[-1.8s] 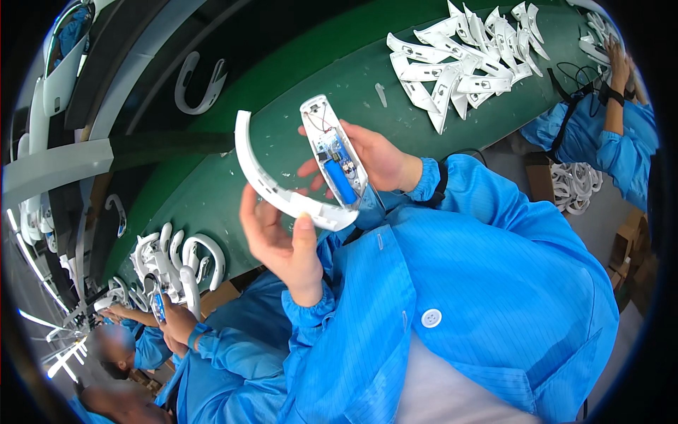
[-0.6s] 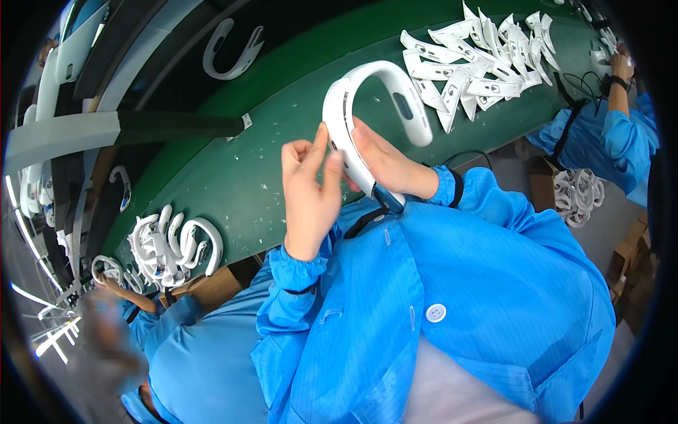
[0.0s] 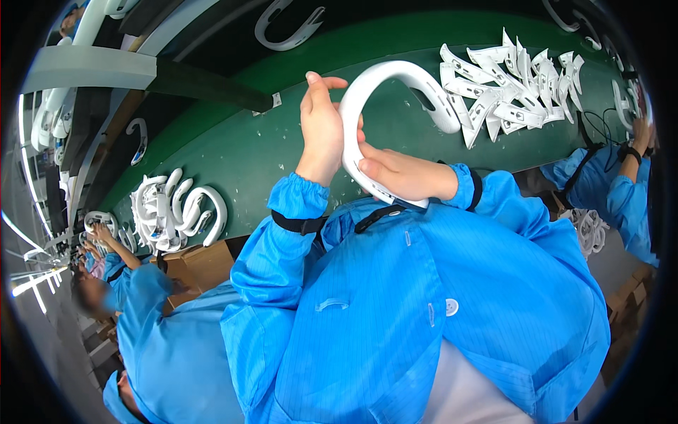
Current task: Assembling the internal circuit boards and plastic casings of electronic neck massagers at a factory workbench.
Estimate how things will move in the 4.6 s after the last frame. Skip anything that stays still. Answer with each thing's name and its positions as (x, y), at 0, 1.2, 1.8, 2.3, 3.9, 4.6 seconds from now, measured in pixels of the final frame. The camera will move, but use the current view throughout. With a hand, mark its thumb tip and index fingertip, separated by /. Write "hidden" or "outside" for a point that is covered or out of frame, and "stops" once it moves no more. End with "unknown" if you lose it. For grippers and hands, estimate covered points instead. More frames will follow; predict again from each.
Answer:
white U-shaped neck massager: (373, 83) (369, 79) (378, 88) (363, 89) (341, 86) (338, 58)
curved white plastic cover: (351, 138) (357, 131) (364, 147) (355, 144) (345, 128) (402, 113)
left hand: (306, 72)/(343, 84) (304, 98)/(335, 93) (320, 88)/(349, 93) (310, 91)/(341, 99) (283, 102)/(325, 94) (367, 106)/(395, 113)
right hand: (360, 162)/(346, 156) (377, 144)/(366, 175) (381, 158)/(356, 172) (380, 159)/(359, 169) (367, 123)/(346, 139) (404, 52)/(383, 86)

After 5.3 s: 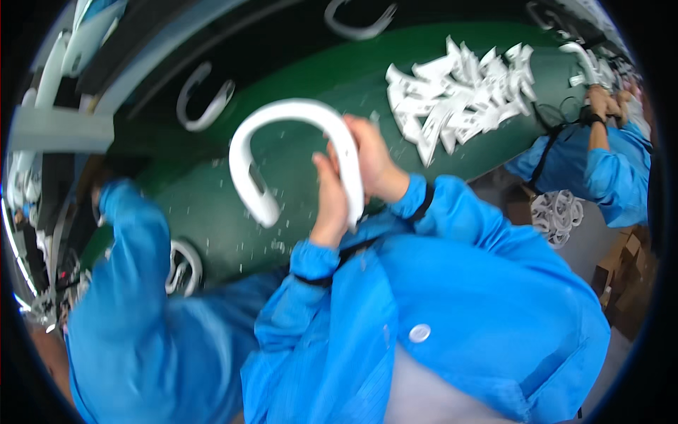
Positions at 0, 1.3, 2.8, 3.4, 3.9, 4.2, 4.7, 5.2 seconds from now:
white U-shaped neck massager: (291, 110) (269, 55) (276, 55) stops
curved white plastic cover: (349, 164) (344, 68) (278, 74) stops
white U-shaped neck massager: (192, 260) (192, 260) (176, 194) (225, 162) (248, 130) (258, 108) (291, 144) (230, 142)
left hand: (315, 157)/(355, 160) (253, 214)/(271, 208) (175, 227)/(200, 226) (196, 210)/(229, 182) (226, 166)/(264, 147) (223, 173)/(256, 167) (231, 189)/(254, 176) (227, 186)/(259, 179)
right hand: (348, 119)/(328, 137) (343, 64)/(344, 67) (326, 159)/(320, 161) (306, 155)/(302, 155) (328, 131)/(307, 149) (347, 113)/(320, 132) (330, 163)/(310, 136) (318, 218)/(294, 179)

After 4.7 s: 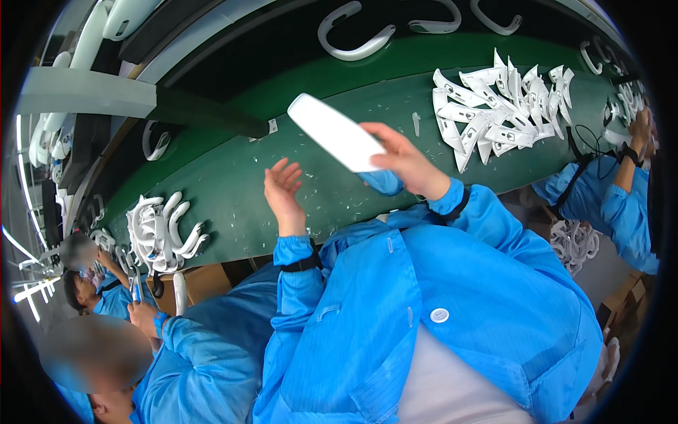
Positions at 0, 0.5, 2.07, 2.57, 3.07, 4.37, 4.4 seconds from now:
white U-shaped neck massager: (337, 136) (276, 123) (305, 19) stops
left hand: (268, 167)/(292, 157) (266, 165)/(299, 162) (222, 225)/(216, 227) (199, 236)/(200, 243) (203, 244)/(208, 242) (215, 234)/(223, 225) (212, 232)/(221, 222)
right hand: (371, 159)/(355, 129) (351, 209)/(333, 167) (393, 137)/(387, 139) (421, 154)/(414, 156) (413, 151)/(407, 152) (281, 209)/(267, 195) (278, 211)/(265, 197)

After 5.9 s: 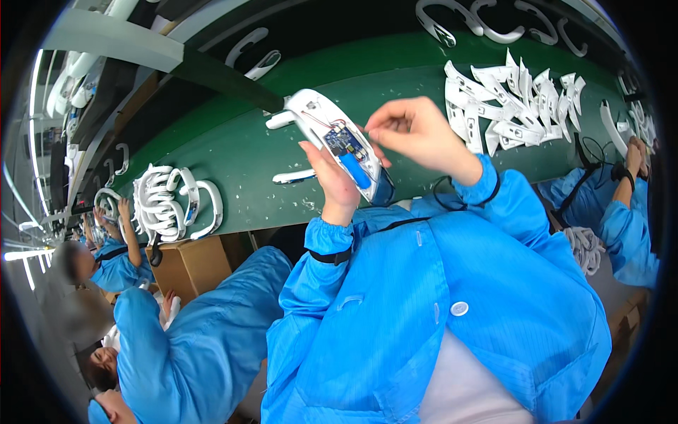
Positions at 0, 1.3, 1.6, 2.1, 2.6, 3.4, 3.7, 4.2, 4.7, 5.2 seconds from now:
white U-shaped neck massager: (331, 138) (277, 138) (278, 136) (280, 132) (280, 128) (297, 118) (291, 118) (305, 125) (340, 137) (353, 139)
left hand: (293, 144)/(357, 126) (319, 174)/(327, 122) (323, 176)/(332, 128) (319, 168)/(330, 125) (323, 157)/(334, 122) (320, 148)/(333, 111) (344, 139)/(344, 115) (301, 144)/(340, 121) (299, 138)/(356, 122) (302, 144)/(357, 117)
right hand: (376, 138)/(369, 138) (354, 148)/(346, 145) (359, 150)/(349, 145) (353, 148)/(345, 145) (358, 144)/(354, 135) (371, 136)/(361, 130) (374, 135)/(375, 135) (406, 107)/(401, 106) (388, 137)/(379, 119) (378, 156)/(369, 142)

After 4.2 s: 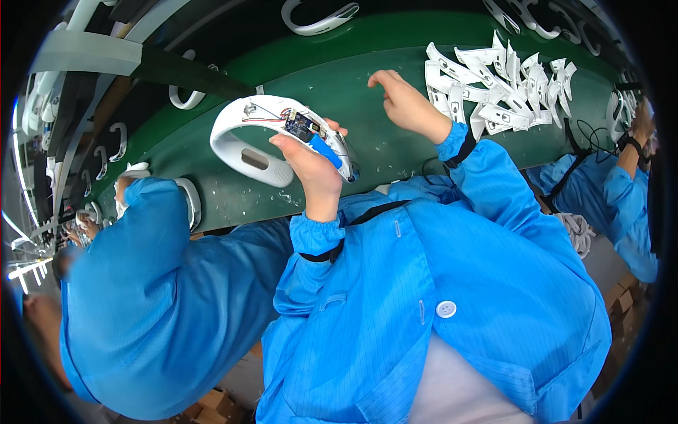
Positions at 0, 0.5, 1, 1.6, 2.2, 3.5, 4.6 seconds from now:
white U-shaped neck massager: (270, 119) (309, 129) (323, 131) (324, 127) (326, 129) (336, 141) (344, 144)
curved white plastic cover: (435, 90) (435, 90) (435, 90) (435, 90) (435, 90) (429, 91) (401, 89)
left hand: (265, 140)/(310, 111) (264, 133)/(327, 111) (268, 140)/(328, 105) (264, 135)/(339, 102) (270, 137)/(332, 102) (276, 119)/(341, 107) (289, 122)/(348, 112)
right hand: (384, 91)/(378, 90) (361, 127)/(351, 108) (350, 149)/(339, 134) (349, 147)/(343, 128) (349, 145)/(345, 128) (436, 122)/(436, 106) (416, 115)/(417, 107)

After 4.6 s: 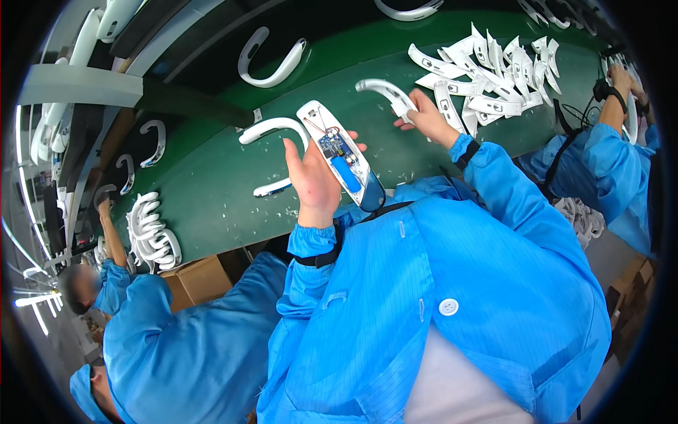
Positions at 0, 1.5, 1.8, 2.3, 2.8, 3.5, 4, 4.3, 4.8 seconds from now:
white U-shaped neck massager: (337, 154) (331, 141) (344, 135) (362, 80) (364, 60) (362, 65) (339, 76) (350, 79) (354, 77)
curved white plastic cover: (390, 95) (331, 144) (344, 136) (340, 120) (340, 111) (341, 113) (322, 130) (339, 129) (350, 141)
left hand: (283, 139)/(337, 123) (301, 139)/(323, 116) (313, 137)/(326, 119) (371, 144)/(322, 116) (380, 144)/(326, 103) (375, 143)/(326, 111) (282, 86)/(312, 84) (288, 82)/(326, 85) (302, 76)/(330, 89)
right hand: (407, 118)/(406, 110) (338, 133)/(342, 127) (354, 111)/(327, 125) (361, 111)/(332, 107) (373, 110)/(343, 95) (368, 115)/(342, 98) (347, 187)/(322, 130) (351, 183)/(337, 164) (362, 148)/(350, 168)

